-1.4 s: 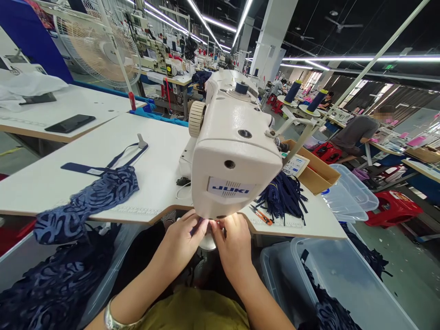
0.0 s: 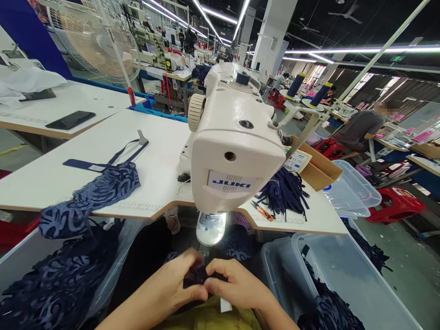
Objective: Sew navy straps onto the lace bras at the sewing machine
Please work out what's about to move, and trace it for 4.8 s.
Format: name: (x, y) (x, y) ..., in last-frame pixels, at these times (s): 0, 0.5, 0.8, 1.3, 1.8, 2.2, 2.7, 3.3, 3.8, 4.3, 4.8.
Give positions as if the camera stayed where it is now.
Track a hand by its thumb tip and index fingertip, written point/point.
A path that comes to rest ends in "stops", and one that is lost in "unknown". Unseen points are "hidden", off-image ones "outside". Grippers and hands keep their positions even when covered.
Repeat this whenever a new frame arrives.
navy lace bra: (203, 275) (209, 251) (212, 234) (216, 236) (220, 240) (221, 239) (222, 239) (219, 242) (219, 247) (221, 244) (223, 262)
left hand: (208, 292)/(203, 273) (205, 244)/(195, 244) (196, 237)/(207, 225) (210, 246)/(220, 232) (210, 246)/(220, 230) (211, 244)/(221, 229) (212, 244)/(223, 229) (212, 244)/(220, 229) (211, 245)/(219, 229) (214, 247)/(224, 232) (207, 329)/(221, 312)
right hand: (204, 283)/(202, 286) (222, 233)/(223, 231) (221, 217)/(224, 210) (228, 212)/(224, 212) (225, 215)/(223, 226) (226, 215)/(224, 226) (227, 215)/(224, 226) (226, 217)/(224, 227) (226, 216)/(224, 226) (228, 216)/(224, 215) outside

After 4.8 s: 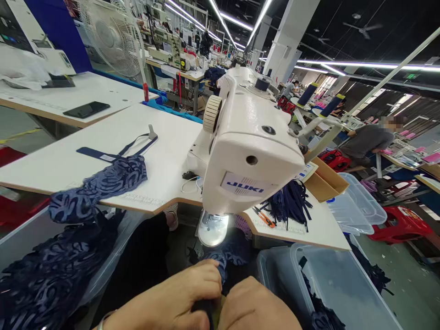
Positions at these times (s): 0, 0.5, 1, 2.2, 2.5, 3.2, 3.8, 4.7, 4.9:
navy lace bra: (223, 264) (224, 257) (244, 252) (205, 267) (205, 267) (208, 268) (216, 277) (213, 263) (204, 270)
left hand: outside/(217, 316) (169, 253)/(154, 267) (72, 267)/(65, 272) (201, 253)/(202, 254) (203, 252)/(203, 254) (196, 259)/(207, 244) (210, 266)/(211, 259) (205, 266)/(206, 270) (196, 255)/(201, 242)
right hand: outside (297, 231)/(293, 233) (311, 222)/(306, 224) (213, 246)/(209, 241) (213, 250)/(208, 243) (215, 250)/(208, 244) (221, 251)/(215, 257) (213, 276)/(212, 275) (217, 262)/(214, 267)

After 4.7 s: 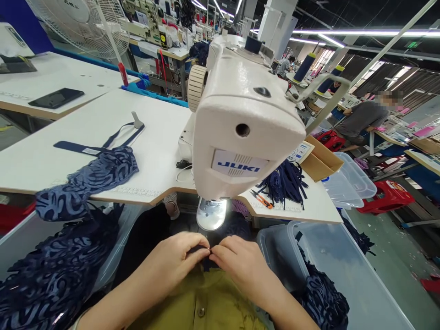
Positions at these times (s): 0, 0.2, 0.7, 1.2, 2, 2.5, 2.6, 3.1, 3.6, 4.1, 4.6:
navy lace bra: (213, 246) (205, 253) (212, 250) (208, 245) (211, 242) (214, 253) (214, 253) (210, 242) (217, 243) (217, 227) (223, 223)
left hand: (205, 249)/(207, 253) (196, 240)/(200, 227) (210, 249)/(210, 251) (208, 248)/(206, 258) (207, 255)/(214, 250) (212, 250)/(208, 259) (212, 251)/(208, 259) (216, 256)/(217, 252) (214, 244)/(214, 243) (209, 237)/(222, 225) (216, 230)/(222, 213)
right hand: (214, 258)/(213, 256) (217, 244)/(214, 249) (219, 241)/(219, 257) (213, 249)/(214, 244) (223, 246)/(215, 251) (219, 239)/(215, 242) (216, 246)/(214, 242) (229, 249)/(226, 252) (226, 236)/(222, 235) (221, 209)/(223, 205) unknown

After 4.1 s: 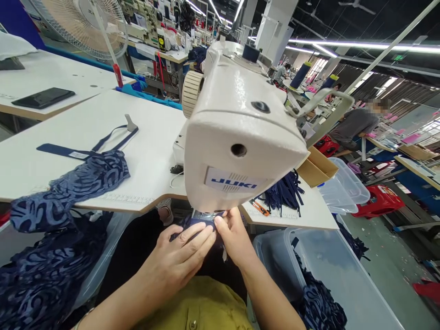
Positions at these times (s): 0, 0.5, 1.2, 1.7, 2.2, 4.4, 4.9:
navy lace bra: (212, 237) (217, 232) (219, 233) (220, 236) (220, 238) (333, 316) (333, 316)
navy lace bra: hidden hidden hidden hidden hidden (225, 251) (227, 271)
left hand: (203, 251)/(217, 238) (211, 243)/(218, 225) (212, 239)/(219, 226) (213, 240)/(221, 228) (211, 237)/(216, 221) (214, 247)/(215, 244) unknown

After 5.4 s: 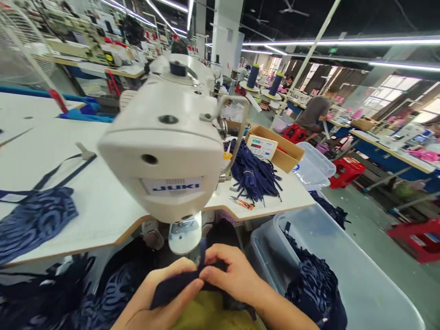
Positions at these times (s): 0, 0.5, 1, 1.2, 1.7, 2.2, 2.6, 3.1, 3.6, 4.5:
navy lace bra: (180, 286) (194, 240) (193, 239) (190, 238) (190, 236) (192, 236) (191, 235) (190, 235) (189, 236) (194, 270)
left hand: (198, 282)/(196, 277) (191, 256)/(196, 238) (180, 255)/(189, 235) (183, 253)/(188, 231) (185, 252)/(190, 231) (184, 253)/(189, 233) (184, 253)/(190, 233) (181, 252)/(187, 233) (181, 253)/(184, 232) (114, 291)/(119, 282)
right hand: (199, 274)/(199, 268) (196, 225)/(203, 227) (201, 224)/(194, 225) (198, 221)/(196, 230) (199, 219)/(198, 230) (200, 219)/(202, 230) (200, 219)/(202, 230) (200, 219)/(200, 230) (200, 218)/(197, 228) (220, 240)/(220, 244)

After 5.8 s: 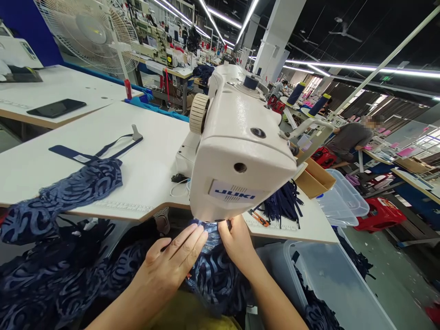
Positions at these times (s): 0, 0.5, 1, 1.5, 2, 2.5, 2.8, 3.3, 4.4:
navy lace bra: (214, 268) (216, 258) (215, 259) (211, 270) (218, 254) (213, 247) (215, 248) (218, 248) (223, 244)
navy strap: hidden hidden (282, 217) (251, 214) (228, 220) hidden hidden hidden hidden
right hand: (223, 220)/(220, 217) (224, 215)/(224, 213) (284, 212)/(286, 217) (248, 222)/(242, 223) (229, 216)/(225, 213) (220, 223)/(219, 216) (220, 223)/(220, 217) (221, 223)/(221, 219) (219, 206)/(210, 198)

